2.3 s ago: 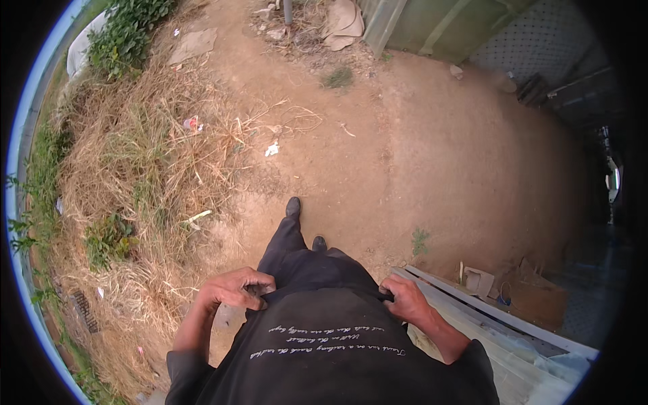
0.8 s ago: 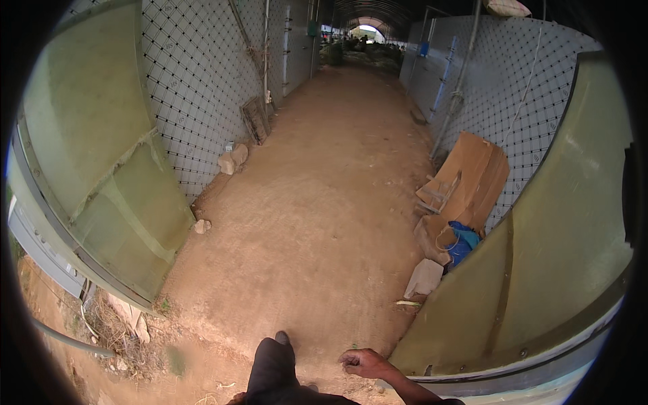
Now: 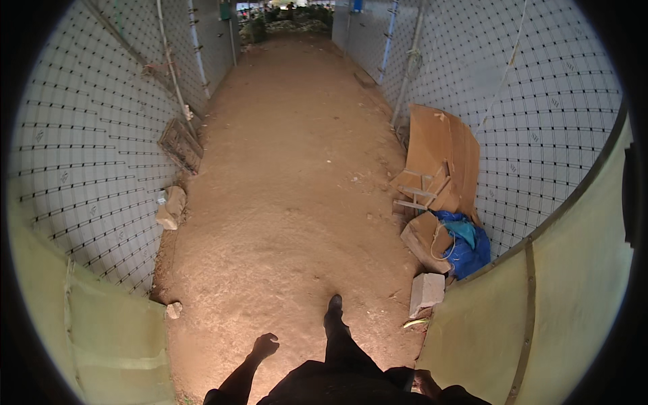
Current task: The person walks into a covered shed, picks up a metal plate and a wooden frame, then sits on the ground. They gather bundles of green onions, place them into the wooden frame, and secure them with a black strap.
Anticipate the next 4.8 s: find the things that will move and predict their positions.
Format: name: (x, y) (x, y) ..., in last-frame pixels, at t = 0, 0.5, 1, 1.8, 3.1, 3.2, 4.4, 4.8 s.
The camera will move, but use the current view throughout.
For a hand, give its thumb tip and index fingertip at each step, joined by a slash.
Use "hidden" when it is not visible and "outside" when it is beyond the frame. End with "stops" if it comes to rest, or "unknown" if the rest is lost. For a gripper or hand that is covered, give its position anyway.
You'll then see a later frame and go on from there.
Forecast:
left hand: (280, 343)/(278, 339) (272, 284)/(269, 286) (265, 184)/(264, 185) (274, 133)/(273, 134) (277, 82)/(276, 84) (278, 80)/(277, 82) (278, 57)/(278, 57) (281, 44)/(281, 45)
right hand: (412, 371)/(410, 372) (388, 221)/(387, 222) (360, 195)/(357, 197) (349, 99)/(347, 101) (321, 63)/(320, 65) (321, 64)/(319, 66) (311, 49)/(311, 50) (306, 47)/(306, 48)

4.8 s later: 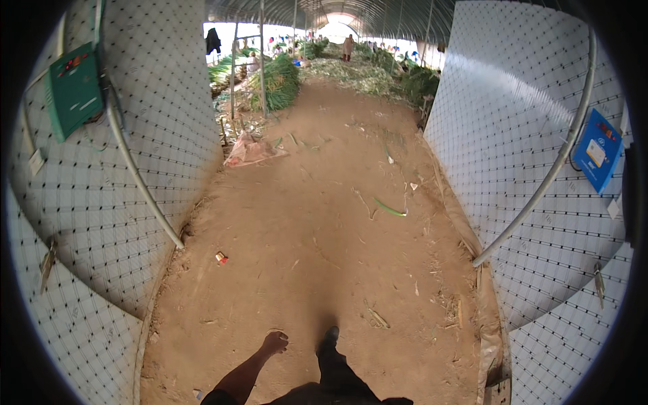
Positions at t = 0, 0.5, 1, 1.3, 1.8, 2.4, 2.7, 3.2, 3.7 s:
left hand: (286, 344)/(287, 341) (278, 306)/(273, 310) (297, 180)/(293, 184) (304, 169)/(302, 171) (315, 145)/(314, 146) (336, 106)/(336, 107) (336, 105)/(335, 105) (349, 93)/(349, 94) (361, 86)/(360, 87)
right hand: (392, 397)/(392, 394) (398, 257)/(394, 260) (378, 226)/(378, 227) (380, 190)/(380, 192) (385, 135)/(385, 137) (376, 126)/(375, 128) (385, 102)/(385, 104) (385, 98)/(386, 100) (393, 95)/(393, 94)

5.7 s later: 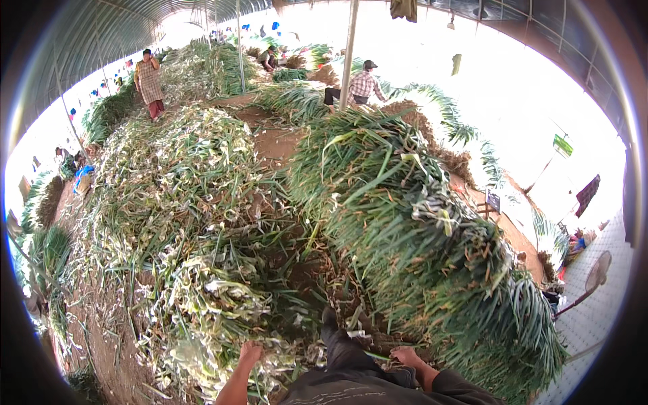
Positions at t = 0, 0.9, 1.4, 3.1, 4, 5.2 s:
left hand: (262, 348)/(262, 349) (227, 254)/(226, 257) (228, 161)/(227, 163) (290, 105)/(288, 106) (354, 107)/(355, 110) (278, 128)/(276, 133)
right hand: (392, 353)/(391, 353) (308, 187)/(308, 189) (288, 153)/(288, 155) (327, 116)/(328, 119) (317, 104)/(317, 107) (223, 128)/(222, 130)

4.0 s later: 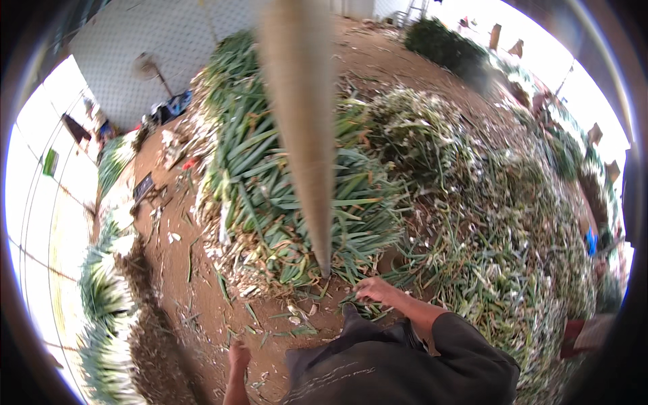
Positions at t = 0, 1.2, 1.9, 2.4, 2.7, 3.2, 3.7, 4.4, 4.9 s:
light blue plastic basin: hidden (304, 4) (304, 4) (304, 4) (304, 4) (304, 4) (304, 4) (304, 4) (260, 30)
left hand: (250, 349)/(249, 346) (426, 219)/(425, 218) (413, 113)/(412, 114) (359, 102)/(355, 106) (343, 113)/(344, 117) (317, 51)/(315, 54) (304, 53)/(302, 56) (275, 28)/(274, 29) (261, 31)/(261, 34)
right hand: (360, 293)/(357, 291) (495, 203)/(494, 201) (462, 170)/(460, 168) (418, 101)/(417, 102) (389, 64)/(388, 65) (377, 62)/(377, 63) (345, 38)/(344, 39) (319, 29)/(319, 31) (313, 25)/(314, 26)

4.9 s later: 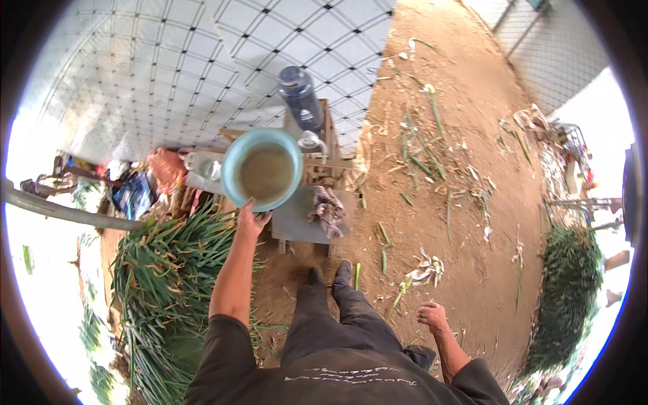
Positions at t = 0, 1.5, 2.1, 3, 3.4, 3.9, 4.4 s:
light blue plastic basin: (262, 170) (405, 197) (403, 170) (378, 168) stops
pinkish striped rag: (327, 211) (327, 211) (327, 211) (327, 211) (327, 211) (326, 207) (267, 204)
wooden frame chair with gray metal plate seat: (304, 216) (304, 216) (304, 216) (304, 216) (304, 216) (304, 216) (318, 214)
left hand: (253, 200)/(255, 199) (385, 229)/(382, 224) (388, 194)/(387, 194) (387, 199)/(376, 201) (396, 213)/(389, 197) (324, 220)/(316, 211) (271, 211)/(266, 197)
right hand: (425, 308)/(423, 306) (429, 250)/(427, 247) (430, 241)/(430, 235) (433, 234)/(432, 229) (423, 240)/(422, 236) (389, 215)/(385, 213) (348, 204)/(345, 198)

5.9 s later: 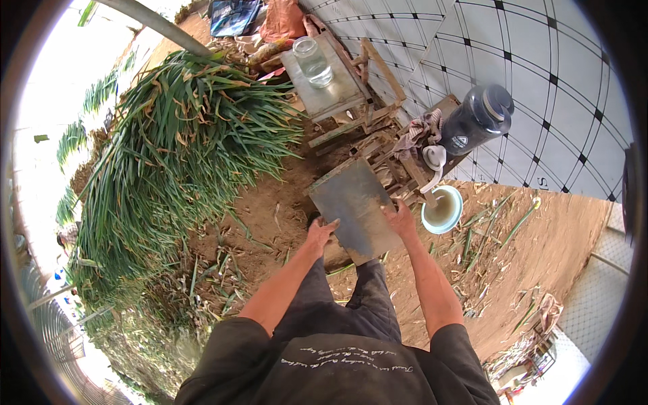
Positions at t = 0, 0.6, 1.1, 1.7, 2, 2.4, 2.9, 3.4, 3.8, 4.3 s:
wooden frame chair with gray metal plate seat: (356, 210) (354, 211) (351, 216) (354, 216) (359, 214) (354, 216) (320, 248) (261, 312) (211, 353) (172, 361)
left hand: (340, 219)/(329, 215) (345, 224)/(338, 221) (342, 230)/(337, 223) (316, 233)/(324, 233) (337, 233)/(340, 230) (336, 230)/(336, 229) (304, 266)/(301, 263) (240, 340)/(242, 332) (201, 381)/(205, 373) (169, 381)/(174, 376)
right hand: (383, 208)/(396, 197) (376, 211)/(389, 205) (375, 216)/(389, 207) (390, 208)/(395, 203) (416, 202)/(426, 191) (410, 191)/(417, 183) (379, 215)/(380, 207) (311, 276)/(316, 275) (209, 326)/(215, 327) (154, 334)/(155, 332)

